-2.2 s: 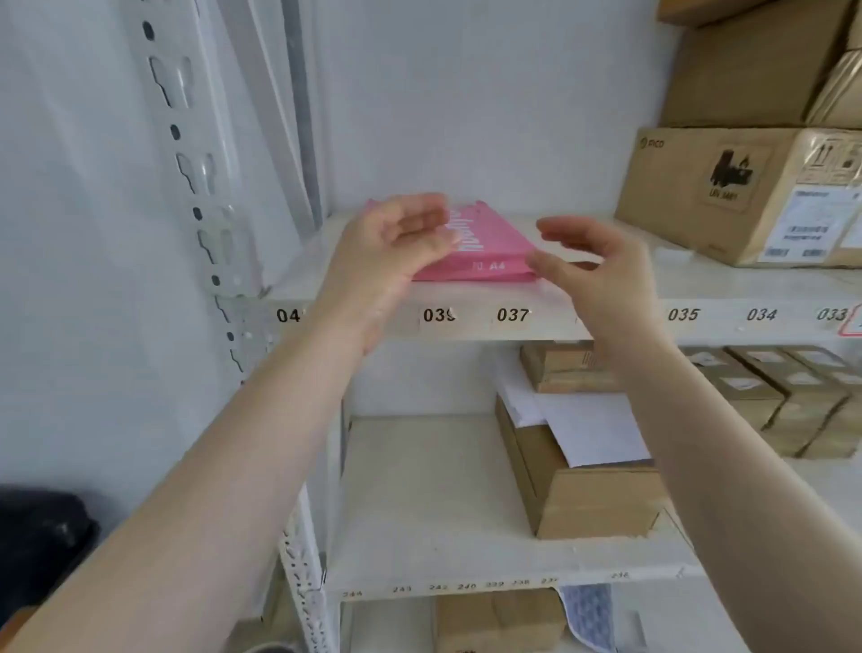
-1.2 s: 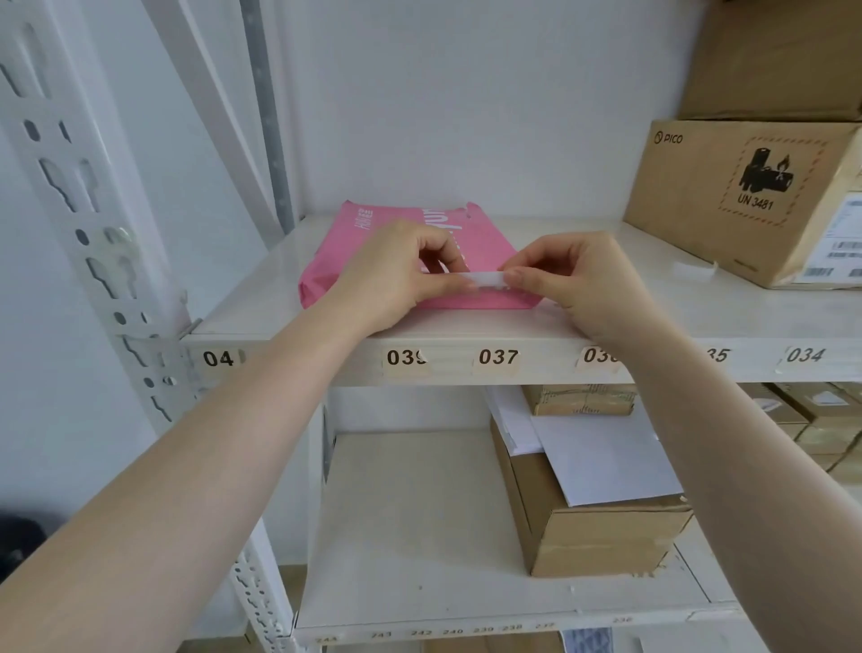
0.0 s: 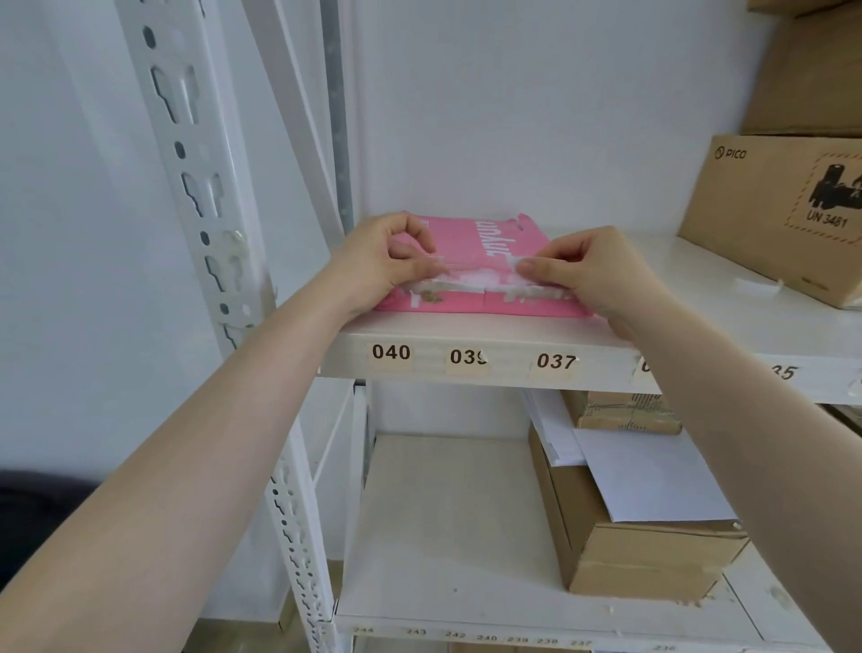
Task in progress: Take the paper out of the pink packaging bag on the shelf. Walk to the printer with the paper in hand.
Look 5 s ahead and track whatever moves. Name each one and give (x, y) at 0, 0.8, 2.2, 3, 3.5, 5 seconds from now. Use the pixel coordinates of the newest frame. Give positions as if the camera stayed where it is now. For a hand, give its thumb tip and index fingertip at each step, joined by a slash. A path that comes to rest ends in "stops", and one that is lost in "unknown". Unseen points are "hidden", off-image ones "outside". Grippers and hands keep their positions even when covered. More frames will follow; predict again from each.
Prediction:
pink paper package: (469, 259) (473, 263) (485, 258) (488, 254) (499, 254) (477, 282)
stack of white paper: hidden hidden (512, 303) (506, 295) (507, 292) (477, 462)
left hand: (442, 268)/(433, 257) (455, 311)/(450, 297) (493, 309)/(474, 303) (508, 293)/(493, 284) (499, 277)/(484, 279) (402, 467)/(415, 469)
right hand: (516, 262)/(524, 272) (513, 264)/(521, 272) (521, 271)/(541, 287) (526, 262)/(550, 288) (529, 260)/(543, 281) (559, 525)/(539, 527)

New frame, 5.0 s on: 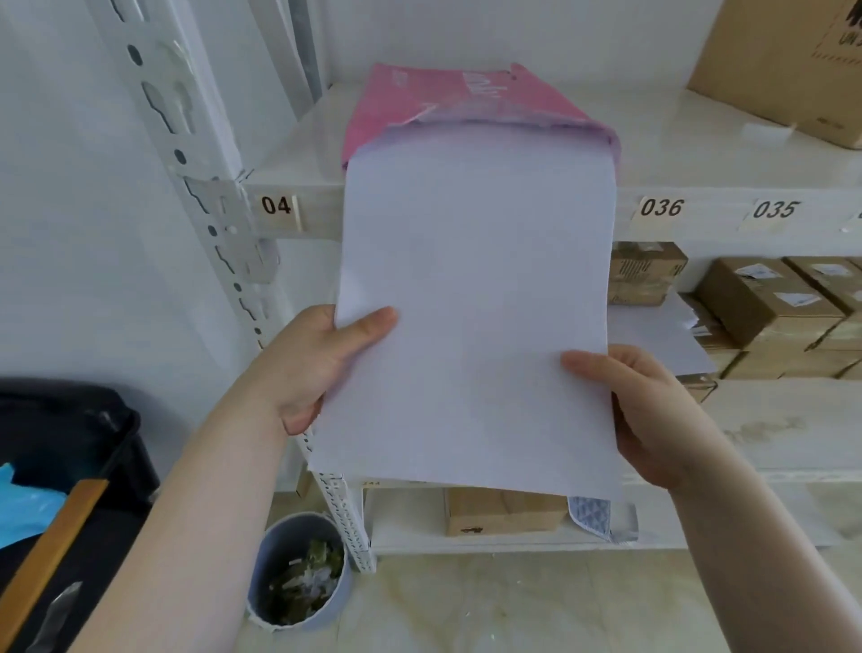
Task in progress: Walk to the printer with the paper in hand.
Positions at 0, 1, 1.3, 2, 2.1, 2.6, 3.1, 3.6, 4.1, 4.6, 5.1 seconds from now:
stack of white paper: (471, 310) (782, 621) outside outside outside hidden hidden hidden hidden outside outside
left hand: (397, 316)/(409, 322) (723, 592)/(718, 588) outside outside outside outside unknown
right hand: (551, 358)/(531, 366) outside outside outside outside unknown

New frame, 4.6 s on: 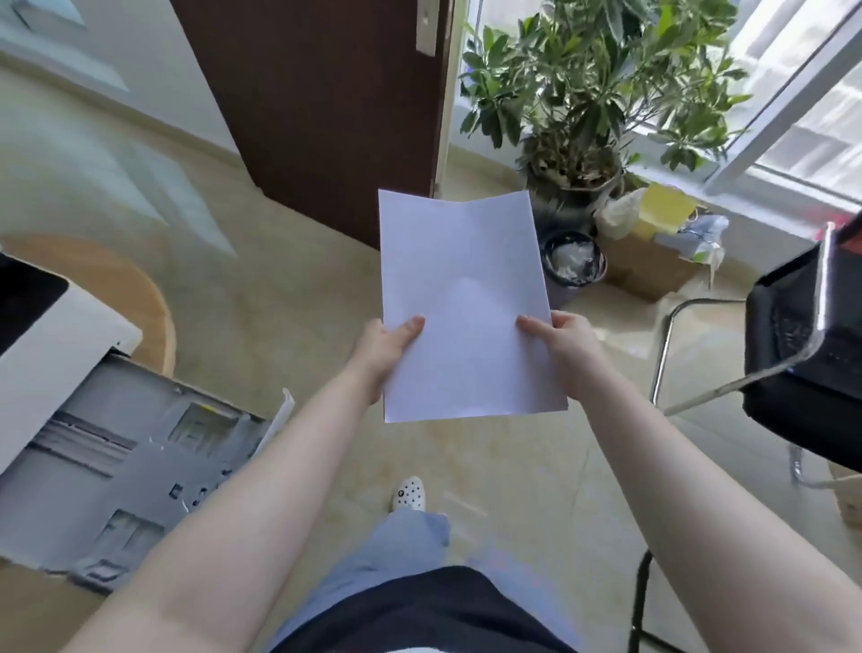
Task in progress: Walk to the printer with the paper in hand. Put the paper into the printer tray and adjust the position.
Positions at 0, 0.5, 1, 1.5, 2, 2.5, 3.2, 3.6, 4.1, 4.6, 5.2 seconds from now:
stack of white paper: (466, 308) (326, 232) (203, 412) (127, 473) (131, 467) (130, 465) (128, 466) (123, 466) (126, 465) (127, 464) (134, 465)
left hand: (427, 316)/(426, 329) (295, 242)/(298, 250) (168, 451)/(183, 449) (67, 518)/(88, 518) (103, 535)/(116, 533) (100, 537)/(119, 539) (95, 542)/(103, 568) (98, 540)/(99, 565) (163, 532)/(36, 610) (174, 525)/(46, 595) (89, 503)/(63, 573)
right hand: (517, 321)/(518, 326) (371, 220)/(377, 225) (239, 364)/(246, 370) (174, 424)/(177, 432) (170, 414)/(176, 424) (172, 414)/(168, 421) (170, 415)/(175, 424) (173, 422)/(183, 419) (202, 472)/(208, 385) (206, 473)/(204, 382) (137, 432)/(186, 390)

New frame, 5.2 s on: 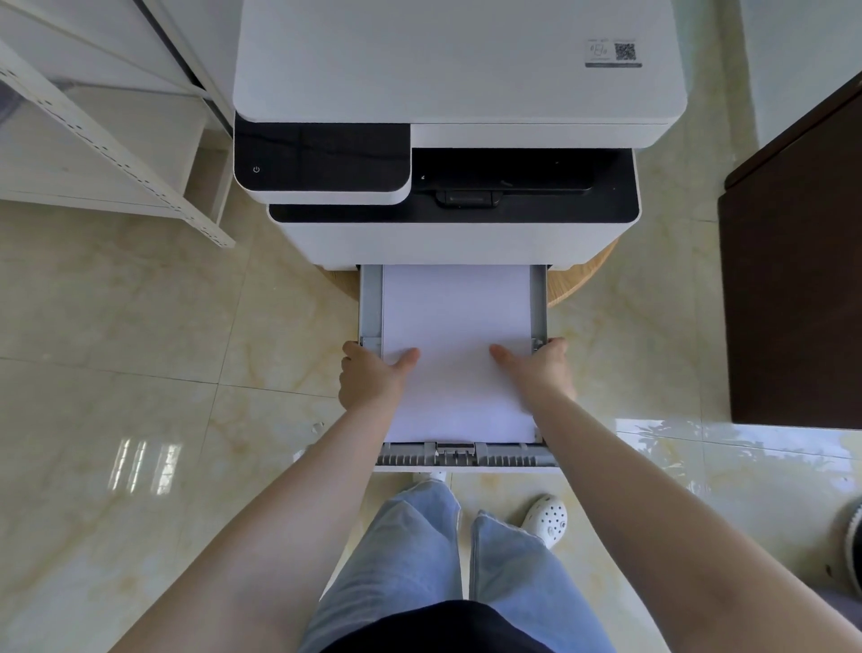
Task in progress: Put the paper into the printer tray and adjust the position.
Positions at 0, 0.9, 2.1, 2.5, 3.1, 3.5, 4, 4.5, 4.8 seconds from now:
left hand: (418, 346)/(360, 354) (428, 309)/(357, 310) (375, 389)/(368, 396) stops
right hand: (490, 344)/(540, 352) (491, 307)/(546, 323) (539, 397)/(533, 402) (540, 384)/(536, 384) (539, 383)/(534, 387) (541, 386)/(532, 391) (541, 385)/(532, 389) (537, 385)/(532, 392) (532, 386)/(531, 393)

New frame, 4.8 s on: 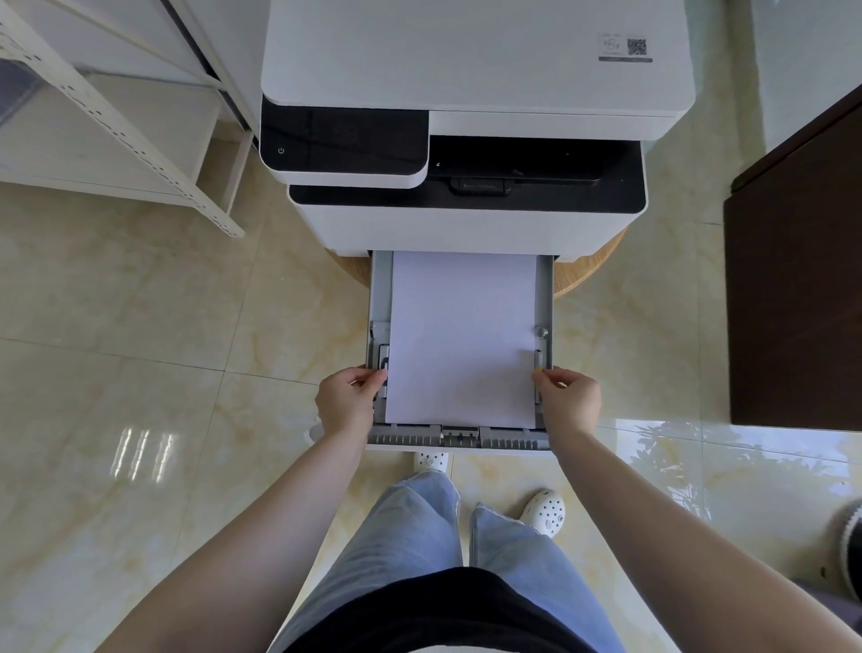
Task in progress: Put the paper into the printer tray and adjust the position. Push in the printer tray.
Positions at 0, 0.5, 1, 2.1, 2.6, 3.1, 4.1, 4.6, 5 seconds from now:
stack of white paper: (462, 337) (462, 337) (462, 337) (462, 337) (463, 339) (463, 343) (463, 303) (464, 267) (465, 256)
gray printer paper tray: (461, 350) (460, 352) (461, 352) (461, 352) (461, 352) (462, 357) (460, 323) (461, 280) (462, 266)
left hand: (382, 369)/(380, 374) (380, 367)/(379, 373) (382, 368)/(380, 374) (426, 408)/(374, 382) (425, 408)/(372, 381) (429, 451)/(409, 448) (428, 388)/(428, 385) (434, 307)/(429, 320) (432, 280)/(392, 296)
right hand: (537, 372)/(535, 379) (539, 374)/(537, 378) (541, 378)/(536, 381) (495, 409)/(538, 394) (497, 411)/(538, 396) (518, 454)/(516, 464) (507, 388)/(499, 388) (507, 307)/(498, 313) (504, 291)/(529, 297)

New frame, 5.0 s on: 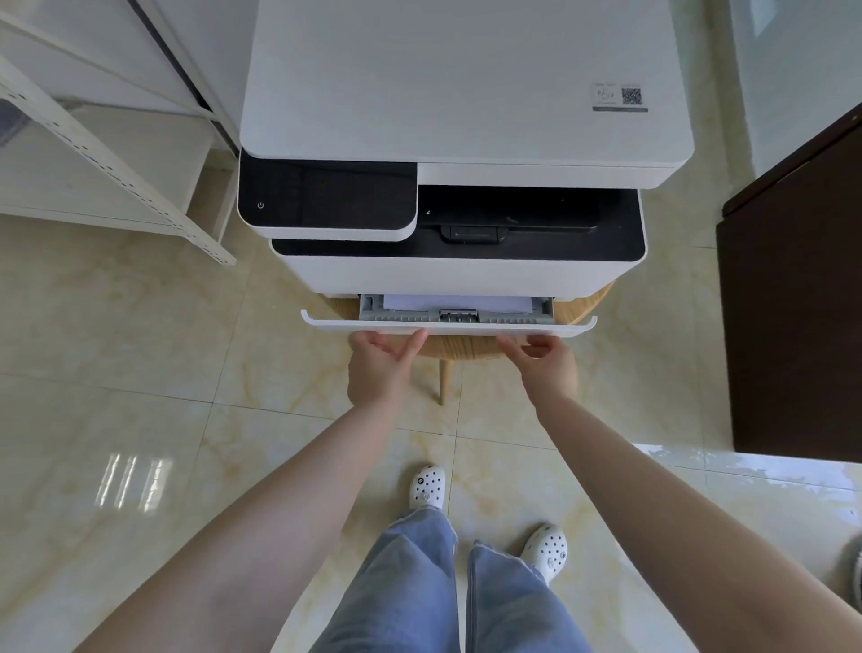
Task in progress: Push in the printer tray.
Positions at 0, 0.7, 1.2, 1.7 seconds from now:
left hand: (423, 326)/(382, 341) (405, 317)/(307, 307) (407, 292)/(311, 282) (407, 294)/(309, 283)
right hand: (500, 336)/(526, 340) (517, 323)/(589, 293) (514, 296)/(582, 272) (514, 296)/(584, 272)

